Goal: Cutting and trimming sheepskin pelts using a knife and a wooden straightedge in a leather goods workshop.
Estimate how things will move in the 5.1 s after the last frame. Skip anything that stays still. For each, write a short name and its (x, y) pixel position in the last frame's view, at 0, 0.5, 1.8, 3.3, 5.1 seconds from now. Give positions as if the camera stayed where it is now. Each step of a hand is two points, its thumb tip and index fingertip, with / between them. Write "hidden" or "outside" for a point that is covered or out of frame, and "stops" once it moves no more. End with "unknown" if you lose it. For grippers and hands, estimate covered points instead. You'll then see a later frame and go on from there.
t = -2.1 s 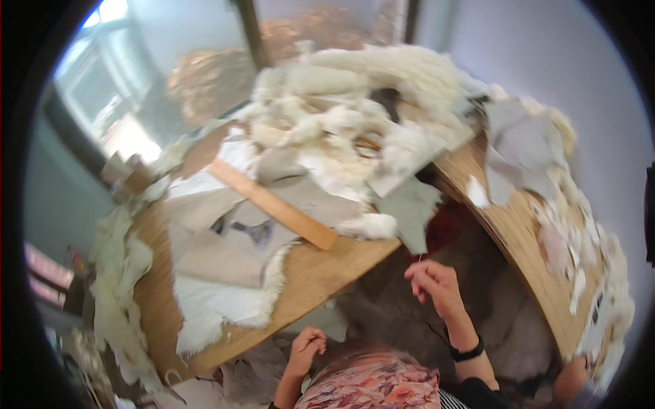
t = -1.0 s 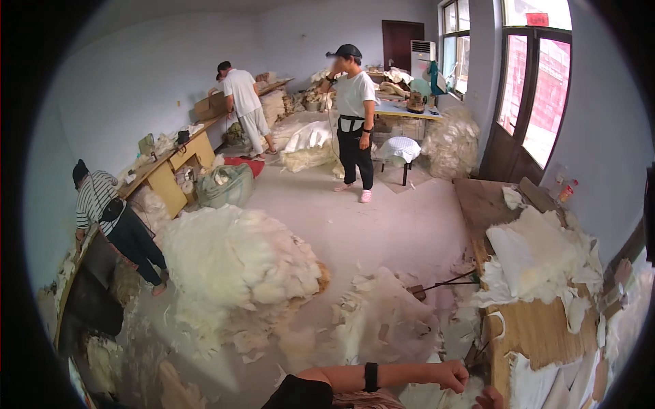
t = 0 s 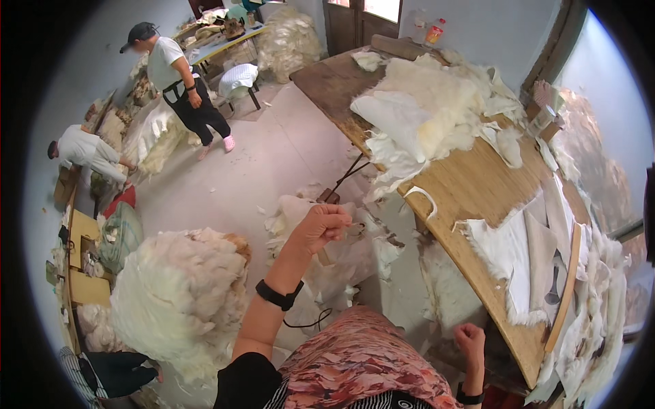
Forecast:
thin white thread: (350, 225) (406, 285) (423, 294) (427, 305) (431, 308)
left hand: (348, 220)/(346, 222) (402, 288)/(398, 291) (415, 296)/(417, 293) (424, 302)/(419, 304) (430, 312)/(428, 309)
right hand: (457, 328)/(456, 331) (405, 296)/(411, 268) (440, 294)/(446, 274) (424, 313)/(433, 303) (434, 311)/(445, 308)

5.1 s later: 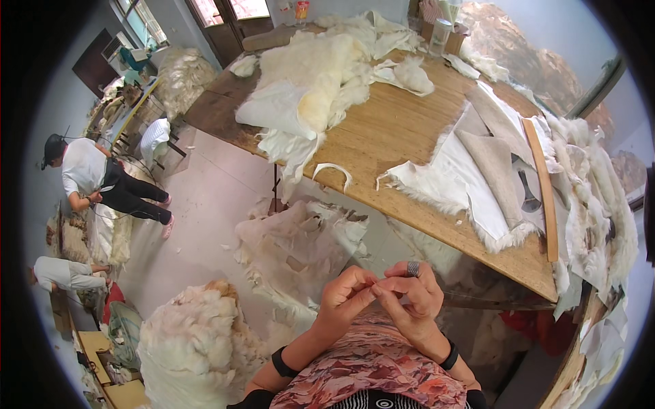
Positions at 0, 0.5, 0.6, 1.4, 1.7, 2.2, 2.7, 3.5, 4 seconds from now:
left hand: (377, 289)/(374, 286) (376, 287)/(375, 283) (375, 286)/(374, 283) (372, 284)/(374, 277) (389, 273)/(389, 272) (382, 271)/(387, 267) (305, 262)/(305, 263) (311, 255)/(307, 252) (239, 265)/(242, 263)
right hand: (376, 287)/(384, 280) (374, 283)/(382, 276) (374, 283)/(381, 276) (369, 278)/(372, 269) (388, 270)/(387, 262) (375, 254)/(372, 255) (443, 241)/(443, 245) unknown

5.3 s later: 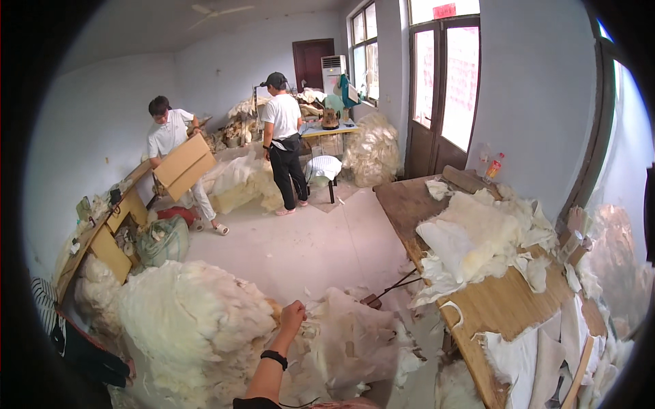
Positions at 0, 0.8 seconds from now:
left hand: (302, 311)/(303, 311) (429, 391)/(437, 387)
right hand: outside (430, 390)/(428, 390)

